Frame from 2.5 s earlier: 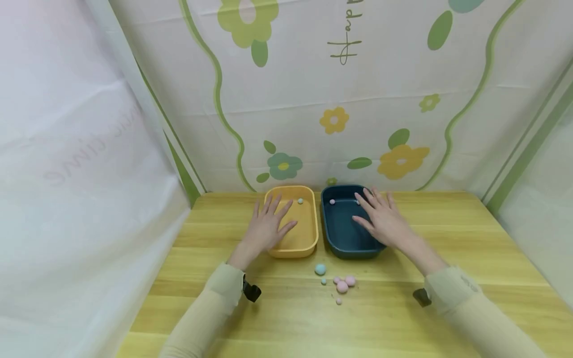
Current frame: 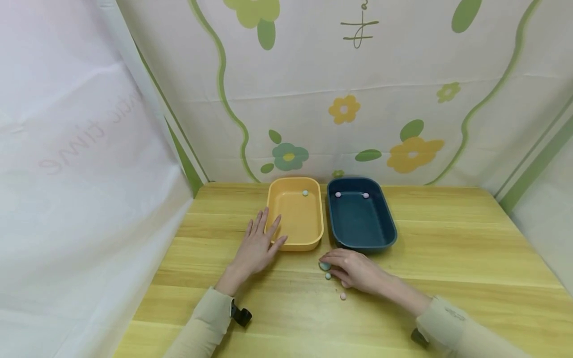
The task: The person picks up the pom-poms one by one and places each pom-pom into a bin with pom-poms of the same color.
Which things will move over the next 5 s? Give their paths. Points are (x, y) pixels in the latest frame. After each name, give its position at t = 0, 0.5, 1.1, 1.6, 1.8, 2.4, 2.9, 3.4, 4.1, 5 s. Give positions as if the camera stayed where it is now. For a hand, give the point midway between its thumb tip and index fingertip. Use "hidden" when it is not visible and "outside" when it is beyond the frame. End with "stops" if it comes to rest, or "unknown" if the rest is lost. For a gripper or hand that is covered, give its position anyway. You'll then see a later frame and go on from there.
large light blue pom-pom: (325, 266) (325, 268) (319, 267) (321, 258) (321, 254) (316, 235) (313, 216) (310, 208) (306, 198) (306, 198)
right hand: (325, 269) (325, 271) (319, 270) (322, 265) (322, 261) (316, 241) (311, 218) (309, 210) (314, 211) (322, 263)

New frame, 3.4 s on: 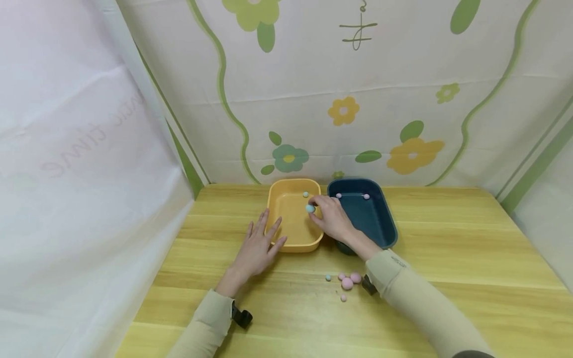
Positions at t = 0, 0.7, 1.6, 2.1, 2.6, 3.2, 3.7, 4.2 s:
right hand: (309, 212) (314, 212) (322, 264) (326, 278) (326, 283) (329, 284) (329, 283) (325, 275)

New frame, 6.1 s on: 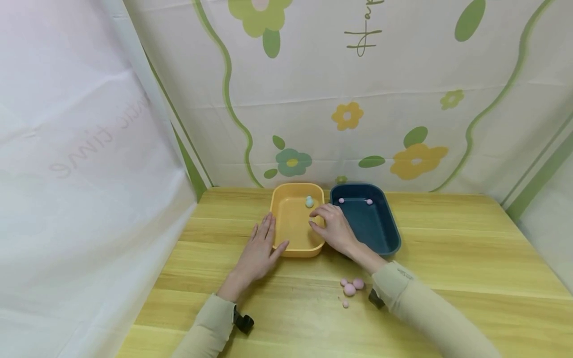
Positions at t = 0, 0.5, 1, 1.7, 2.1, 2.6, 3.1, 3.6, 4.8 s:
right hand: (310, 222) (321, 227) (352, 226) (374, 232) stops

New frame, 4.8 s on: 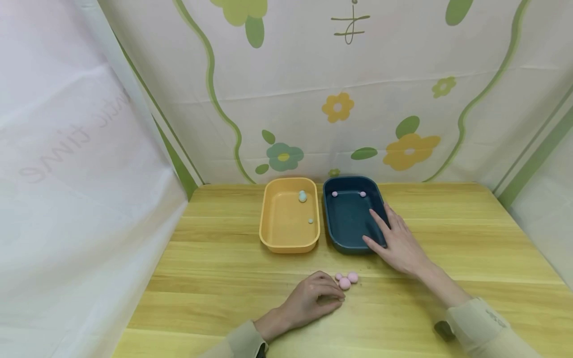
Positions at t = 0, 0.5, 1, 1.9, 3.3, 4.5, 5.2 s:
small pink pom-pom: (341, 299) (338, 291) (334, 277) (340, 243) (352, 212) hidden (336, 224)
left hand: (344, 305) (341, 296) (336, 280) (343, 247) (355, 216) (344, 239) (346, 277)

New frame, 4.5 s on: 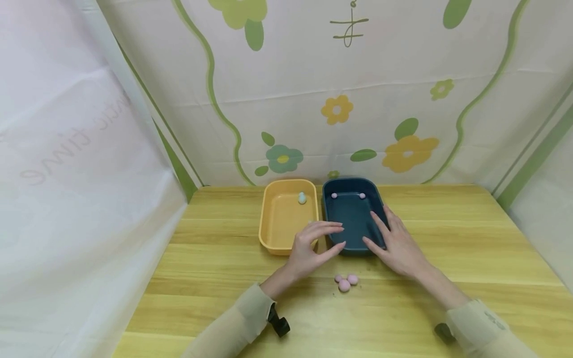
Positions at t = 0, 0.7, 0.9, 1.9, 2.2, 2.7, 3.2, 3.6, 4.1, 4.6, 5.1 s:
medium pink pom-pom: (338, 278) (338, 278) (338, 278) (338, 279) (337, 279) (335, 273) (339, 260) (339, 249) (344, 234) (349, 224) (351, 216)
left hand: (344, 240) (346, 279) (345, 284) (340, 284) (340, 283) (338, 276) (339, 265) (341, 254) (347, 239) (351, 228) (354, 217)

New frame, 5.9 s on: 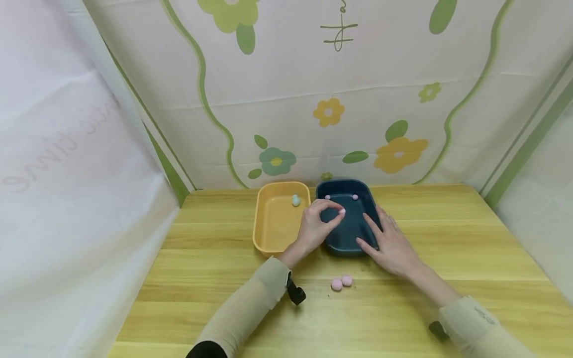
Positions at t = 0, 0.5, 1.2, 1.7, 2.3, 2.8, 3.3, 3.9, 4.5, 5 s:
medium pink pom-pom: (342, 212) (337, 221) (330, 234) stops
large pink pom-pom: (337, 284) (337, 284) (337, 284) (337, 284) (337, 284) (337, 285) (336, 286) (337, 285) (337, 278) (339, 260)
left hand: (345, 213) (346, 221) (340, 254) (333, 275) (341, 285) (340, 286) (341, 289) (340, 289) (340, 282) (340, 265)

